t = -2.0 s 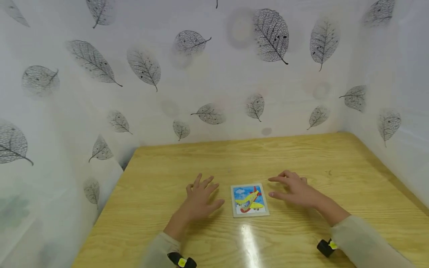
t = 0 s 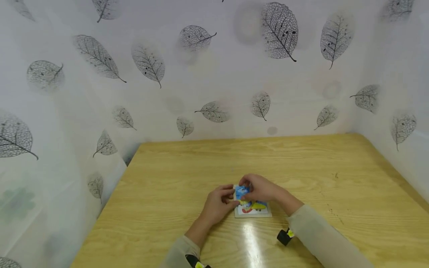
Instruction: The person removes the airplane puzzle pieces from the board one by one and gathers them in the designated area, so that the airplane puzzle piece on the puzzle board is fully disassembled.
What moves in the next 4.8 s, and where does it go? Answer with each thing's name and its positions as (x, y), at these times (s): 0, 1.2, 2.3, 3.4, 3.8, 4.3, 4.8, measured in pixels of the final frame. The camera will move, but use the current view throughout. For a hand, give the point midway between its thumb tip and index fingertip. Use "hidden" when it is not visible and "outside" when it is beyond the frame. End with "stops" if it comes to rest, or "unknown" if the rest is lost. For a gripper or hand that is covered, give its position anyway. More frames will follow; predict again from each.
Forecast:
blue sky corner puzzle piece: (241, 191) (272, 187) hidden hidden hidden hidden (271, 188)
blue sky edge puzzle piece: (250, 191) (250, 191) (250, 191) (247, 191) (247, 191) (250, 188) (273, 184)
right hand: (240, 192) (273, 185) (242, 189) (247, 188) (246, 189) (251, 186) (274, 183)

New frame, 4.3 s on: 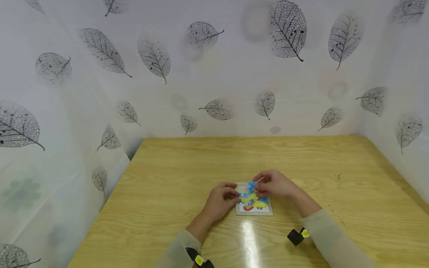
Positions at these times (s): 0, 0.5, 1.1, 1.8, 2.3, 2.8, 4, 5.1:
blue sky edge puzzle piece: (253, 186) (275, 183) (291, 185) (292, 186) hidden hidden (293, 186) (293, 186)
red airplane tail puzzle piece: (261, 189) (261, 189) (261, 189) (261, 189) (261, 189) (261, 189) (264, 189) (273, 185)
right hand: (254, 185) (277, 182) (293, 185) (293, 184) (276, 181) (260, 193) (258, 196) (275, 182)

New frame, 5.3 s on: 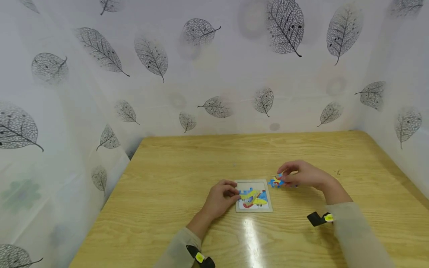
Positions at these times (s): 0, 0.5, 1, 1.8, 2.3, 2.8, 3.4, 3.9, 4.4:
red airplane tail puzzle piece: (278, 181) (294, 179) (309, 180) (315, 184) stops
right hand: (280, 177) (297, 176) (310, 178) (314, 183) (300, 174) (282, 177) (257, 189) (245, 195) (245, 193)

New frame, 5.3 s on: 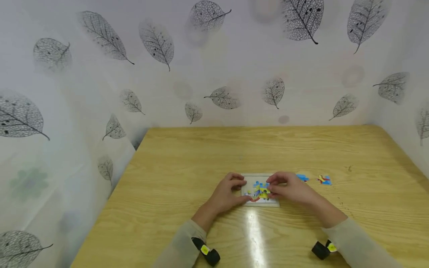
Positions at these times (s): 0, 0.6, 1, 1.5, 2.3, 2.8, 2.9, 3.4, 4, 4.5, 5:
blue and yellow wing puzzle piece: (261, 187) (280, 188) (281, 188) (281, 188) hidden hidden hidden hidden hidden hidden (282, 189)
yellow airplane body puzzle piece: (259, 192) (259, 192) (259, 192) (259, 192) (259, 192) (259, 192) (259, 192) (258, 189) (262, 188) (271, 190) (286, 187)
right hand: (267, 187) (282, 187) (284, 187) (285, 188) (275, 190) (261, 185) (259, 185) (257, 185) (261, 184) (270, 187) (286, 187)

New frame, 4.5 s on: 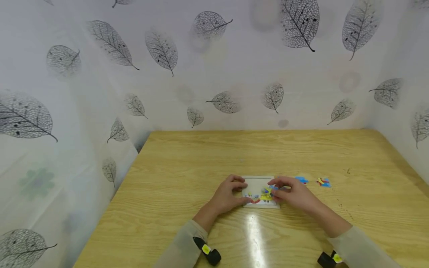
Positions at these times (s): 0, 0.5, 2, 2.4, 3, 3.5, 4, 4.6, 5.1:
yellow airplane body puzzle piece: (271, 191) (286, 189) (299, 191) stops
blue puzzle piece with yellow tip: (270, 191) (270, 191) (270, 191) (270, 191) (270, 191) (268, 192) (270, 191) (288, 189) (307, 194)
right hand: (270, 189) (286, 189) (299, 189) (295, 186) (270, 188) (270, 189) (272, 189) (290, 187) (309, 192)

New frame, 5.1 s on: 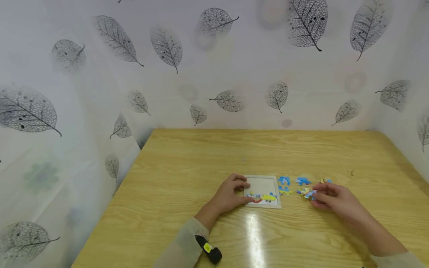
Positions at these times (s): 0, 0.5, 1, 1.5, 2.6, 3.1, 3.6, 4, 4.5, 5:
blue puzzle piece with yellow tip: (310, 194) (324, 194) (328, 193) (329, 193) hidden (330, 195) stops
right hand: (312, 193) (327, 195) (329, 193) (329, 193) (298, 191) (279, 192) (260, 194) (255, 197) (253, 195) (258, 196)

